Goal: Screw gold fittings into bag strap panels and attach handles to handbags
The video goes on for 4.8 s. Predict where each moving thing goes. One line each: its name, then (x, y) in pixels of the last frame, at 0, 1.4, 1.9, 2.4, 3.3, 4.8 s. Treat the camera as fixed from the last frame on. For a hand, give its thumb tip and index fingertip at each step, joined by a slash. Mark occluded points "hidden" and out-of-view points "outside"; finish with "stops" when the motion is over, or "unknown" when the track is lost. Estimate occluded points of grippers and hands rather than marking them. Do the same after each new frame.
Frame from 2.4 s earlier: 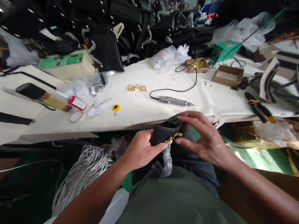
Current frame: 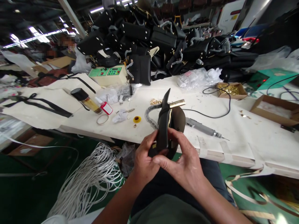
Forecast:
right hand: (156, 155)/(167, 132) (170, 145)/(168, 137) stops

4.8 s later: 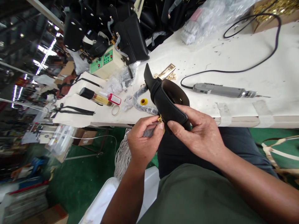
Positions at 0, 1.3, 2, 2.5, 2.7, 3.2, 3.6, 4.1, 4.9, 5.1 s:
black handbag with plastic-wrapped handle: (167, 103) (182, 96) (191, 89) (196, 88) (196, 88) (194, 89) (192, 90) (192, 91) (182, 92) (182, 93)
small yellow-gold strip: (160, 119) (176, 102) (184, 94) (185, 93) (183, 95) (185, 98) (183, 101) (175, 103) (170, 106) (170, 105)
left hand: (161, 125)/(159, 117) (175, 105)/(174, 103) (184, 92)/(182, 97) (186, 93)/(182, 96) (186, 96)/(182, 96) (183, 103)/(185, 100) (181, 105)/(185, 101) (180, 107)/(179, 99) (176, 110)/(174, 100) (175, 111)/(168, 99)
right hand: (171, 122)/(167, 109) (189, 109)/(188, 103) (198, 101)/(199, 102) (200, 100)/(201, 102) (199, 101)/(200, 102) (196, 103)/(197, 105) (193, 102)/(195, 107) (196, 102)/(194, 106) (189, 103)/(186, 105) (190, 104)/(188, 104)

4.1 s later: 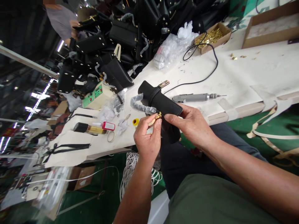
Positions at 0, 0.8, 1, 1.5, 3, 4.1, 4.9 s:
black handbag with plastic-wrapped handle: (161, 108) (155, 111) (156, 111) (155, 113) (163, 125) (174, 152) (188, 158)
small yellow-gold strip: (155, 119) (151, 123) (151, 122) (153, 121) (136, 143) hidden hidden
left hand: (159, 121)/(157, 115) (156, 124)/(153, 117) (156, 126)/(149, 117) (149, 125)/(153, 123) (138, 141)/(134, 142) (175, 141)/(182, 134) (192, 154)/(195, 141)
right hand: (166, 116)/(168, 119) (161, 118)/(161, 119) (162, 118)/(163, 118) (161, 118)/(161, 117) (191, 102)/(184, 102) (198, 129)/(196, 121) (210, 145)/(220, 146)

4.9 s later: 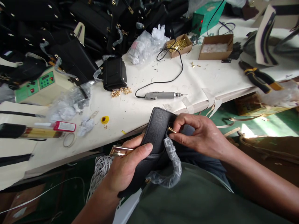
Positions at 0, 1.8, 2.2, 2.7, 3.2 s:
black handbag with plastic-wrapped handle: (152, 149) (161, 155) (165, 149) (171, 140) (172, 140)
left hand: (154, 144)/(160, 133) (127, 139)/(161, 144) (170, 153)/(171, 159) (170, 156)/(172, 163) (171, 158)/(176, 159)
right hand: (171, 135)/(178, 135) (174, 145)/(173, 146) (176, 148)/(174, 148) (178, 153)/(182, 155) (182, 150)/(180, 161)

